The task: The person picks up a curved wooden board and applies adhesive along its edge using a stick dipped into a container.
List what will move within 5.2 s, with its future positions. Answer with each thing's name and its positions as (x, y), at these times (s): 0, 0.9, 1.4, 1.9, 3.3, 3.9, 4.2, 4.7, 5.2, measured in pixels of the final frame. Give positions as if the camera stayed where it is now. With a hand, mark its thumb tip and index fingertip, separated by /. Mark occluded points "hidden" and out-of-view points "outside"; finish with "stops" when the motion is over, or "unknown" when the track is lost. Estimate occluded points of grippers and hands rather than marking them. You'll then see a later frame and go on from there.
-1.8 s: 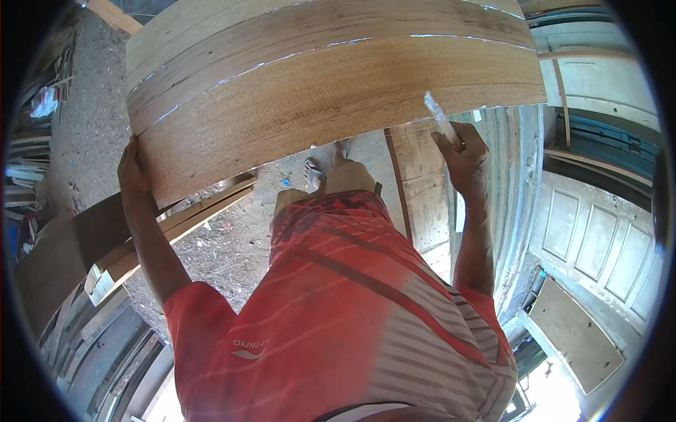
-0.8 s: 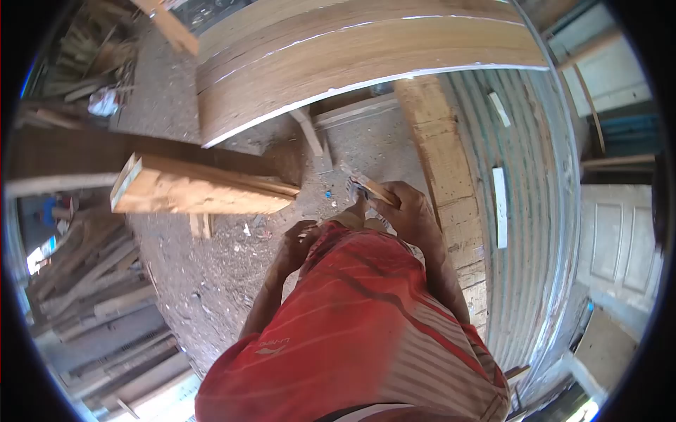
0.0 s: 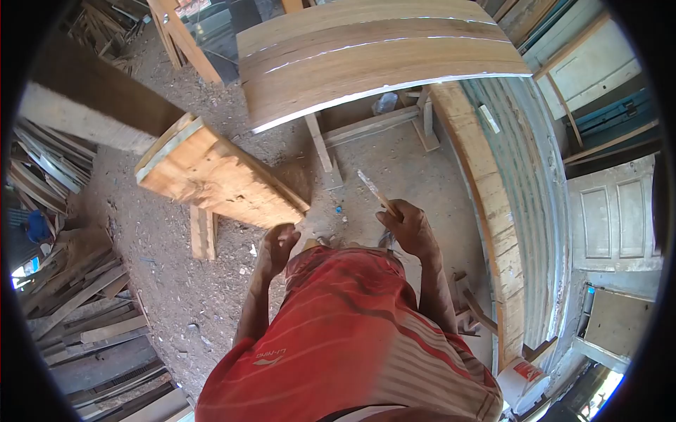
pale knotty wooden board: (227, 184) (227, 184) (223, 181) (229, 205) hidden (325, 265) (321, 286) (270, 305) (279, 324)
flat wooden glue stick: (378, 194) (416, 160) (357, 183) (360, 214) hidden hidden (574, 415) outside (396, 370)
left hand: (298, 234)/(290, 224) (244, 191)/(244, 190) (132, 174)/(135, 176) (137, 220)/(146, 212) unknown
right hand: (382, 214)/(389, 212) (412, 182)/(417, 178) (353, 206)/(362, 199) (354, 232)/(362, 225) unknown

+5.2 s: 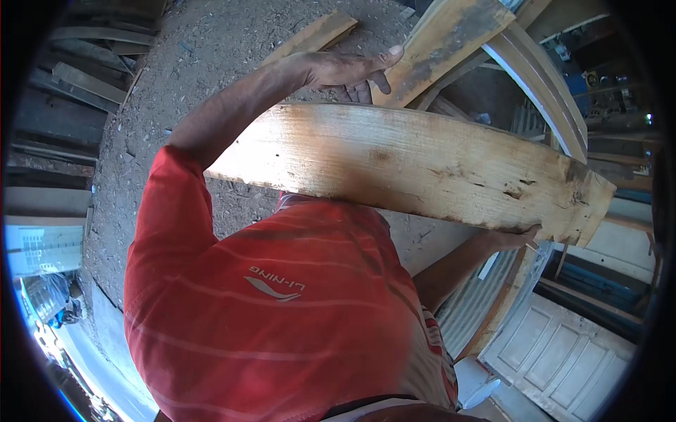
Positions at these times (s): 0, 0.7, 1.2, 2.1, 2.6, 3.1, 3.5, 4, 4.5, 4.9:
pale knotty wooden board: (391, 160) (444, 185) (509, 201) (526, 186) (528, 172) (522, 164) (527, 161) (532, 142) stops
flat wooden glue stick: (525, 243) (514, 264) (532, 257) (549, 249) (550, 233) (551, 230) (555, 224) (560, 205) stops
left hand: (400, 54)/(380, 87) (374, 136)/(368, 119) (447, 132)/(425, 127) (517, 144)/(499, 132) (527, 133)/(516, 122) (474, 123)/(468, 136) (476, 106)/(471, 108) (483, 95)/(475, 93) (488, 101)/(479, 93) (476, 92)/(471, 92)
right hand: (540, 228)/(539, 210) (520, 246)/(517, 233) (540, 254)/(531, 245) (550, 238)/(542, 238) (549, 225)/(543, 224) (551, 223)/(545, 222) (555, 217)/(549, 217) (560, 197)/(554, 197) stops

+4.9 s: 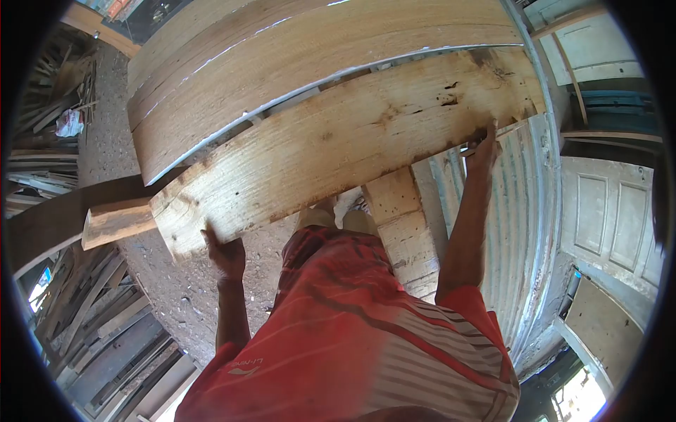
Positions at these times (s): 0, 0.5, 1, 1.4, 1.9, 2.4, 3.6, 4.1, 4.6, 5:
pale knotty wooden board: (338, 139) (373, 186) (436, 251) (467, 285) (463, 289) (445, 287) (458, 291) (445, 254) (431, 256) (429, 252)
flat wooden glue stick: (503, 131) (520, 206) (519, 278) (509, 335) (507, 337) (472, 377) (457, 373) (461, 406) (490, 367) (491, 370)
left hand: (205, 230)/(213, 214) (271, 285)/(276, 283) (315, 215)/(313, 179) (328, 244)/(327, 219) (340, 239)/(332, 204) (354, 257)/(353, 225) (389, 257)/(413, 231) (334, 180)/(349, 140) (337, 187)/(350, 158) (331, 186)/(347, 154)
right hand: (495, 119)/(485, 127) (513, 197)/(498, 200) (500, 288)/(492, 282) (509, 327)/(489, 320) (506, 328)/(498, 316) (446, 385)/(450, 374) (456, 383)/(451, 383) (447, 419)/(447, 414) (469, 386)/(481, 378) (466, 388)/(482, 380)

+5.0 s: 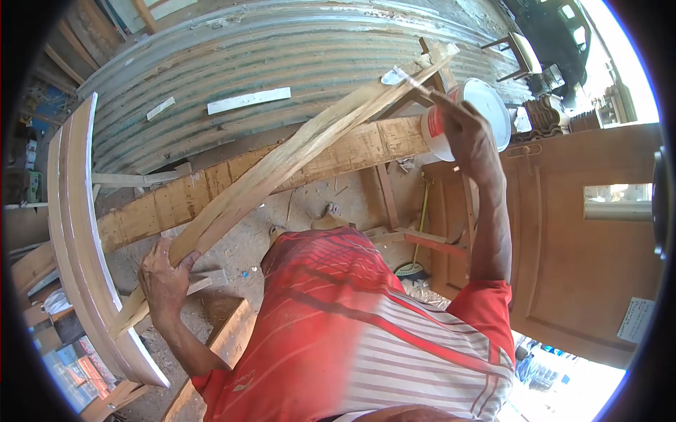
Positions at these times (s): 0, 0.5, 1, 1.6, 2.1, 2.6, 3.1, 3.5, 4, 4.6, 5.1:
pale knotty wooden board: (269, 172) (273, 171) (270, 171) (270, 171) (271, 169) (269, 173) (295, 157) (296, 154) (291, 150) (275, 155) (273, 163)
flat wooden glue stick: (418, 87) (408, 90) (371, 113) (398, 90) (434, 77) (391, 86) (427, 79) (479, 121) (470, 122) (494, 98) (442, 50)
left hand: (192, 258)/(171, 244) (192, 256)/(172, 245) (191, 256)/(169, 240) (189, 255)/(169, 240) (175, 271)/(156, 256) (172, 276)/(147, 258) (234, 230)/(213, 197) (229, 219)/(203, 190) (229, 225)/(200, 196) (208, 245)/(178, 220) (206, 244)/(180, 218)
right hand: (444, 117)/(433, 96) (435, 120)/(424, 97) (417, 136)/(401, 114) (432, 121)/(415, 93) (453, 109)/(445, 87) (427, 113)/(405, 86) (454, 114)/(442, 88) (494, 124)/(491, 124) (472, 125)/(475, 128) (513, 121)/(504, 111) (470, 76)/(459, 59)

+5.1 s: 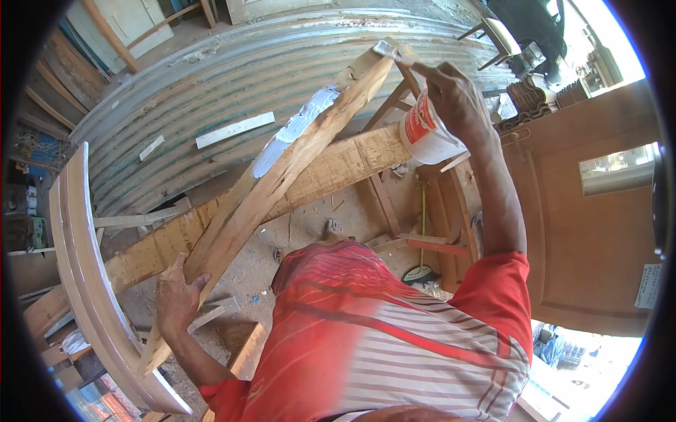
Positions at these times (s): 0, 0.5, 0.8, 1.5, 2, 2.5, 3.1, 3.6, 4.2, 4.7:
pale knotty wooden board: (257, 195) (259, 197) (258, 197) (250, 208) (243, 212) (241, 210) (250, 198) (250, 200) (248, 203) (253, 196)
flat wooden glue stick: (399, 58) (400, 72) (365, 97) (322, 131) (354, 117) (310, 157) (348, 117) (364, 87) (346, 114) (369, 89)
left hand: (206, 277)/(180, 256) (207, 276)/(183, 252) (207, 275)/(183, 251) (205, 272)/(183, 247) (207, 269)/(187, 245) (206, 263)/(189, 231) (201, 256)/(185, 219) (207, 261)/(186, 226) (208, 264)/(191, 234) (209, 265)/(192, 235)
right hand: (432, 78)/(418, 64) (430, 95)/(411, 77) (405, 126)/(382, 107) (375, 138)/(339, 117) (381, 146)/(355, 119) (353, 183)/(335, 155) (344, 138)/(347, 130) (379, 121)/(376, 96) (392, 135)/(365, 110) (397, 115)/(370, 91)

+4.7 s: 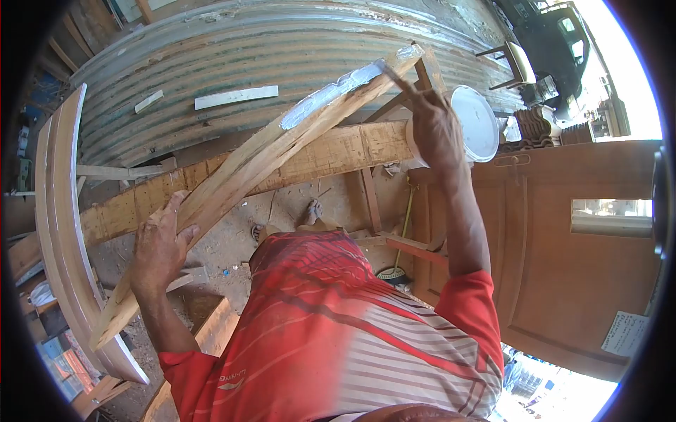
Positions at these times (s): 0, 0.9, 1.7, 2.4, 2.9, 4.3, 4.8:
pale knotty wooden board: (251, 164) (255, 162) (258, 162) (299, 128) (292, 127) (268, 127) (266, 128)
flat wooden glue stick: (396, 78) (373, 90) (477, 83) (452, 127) (496, 126) (419, 60) (405, 60)
left hand: (191, 230)/(179, 194) (195, 234)/(178, 195) (176, 237)/(163, 200) (215, 189)/(198, 153) (224, 176)/(205, 149) (198, 180)/(185, 149) (199, 181)/(185, 149)
right hand: (418, 111)/(397, 81) (405, 119)/(379, 87) (494, 114)/(488, 101) (460, 128)/(462, 131) (510, 139)/(506, 140) (441, 88)/(433, 70) (430, 89)/(417, 62)

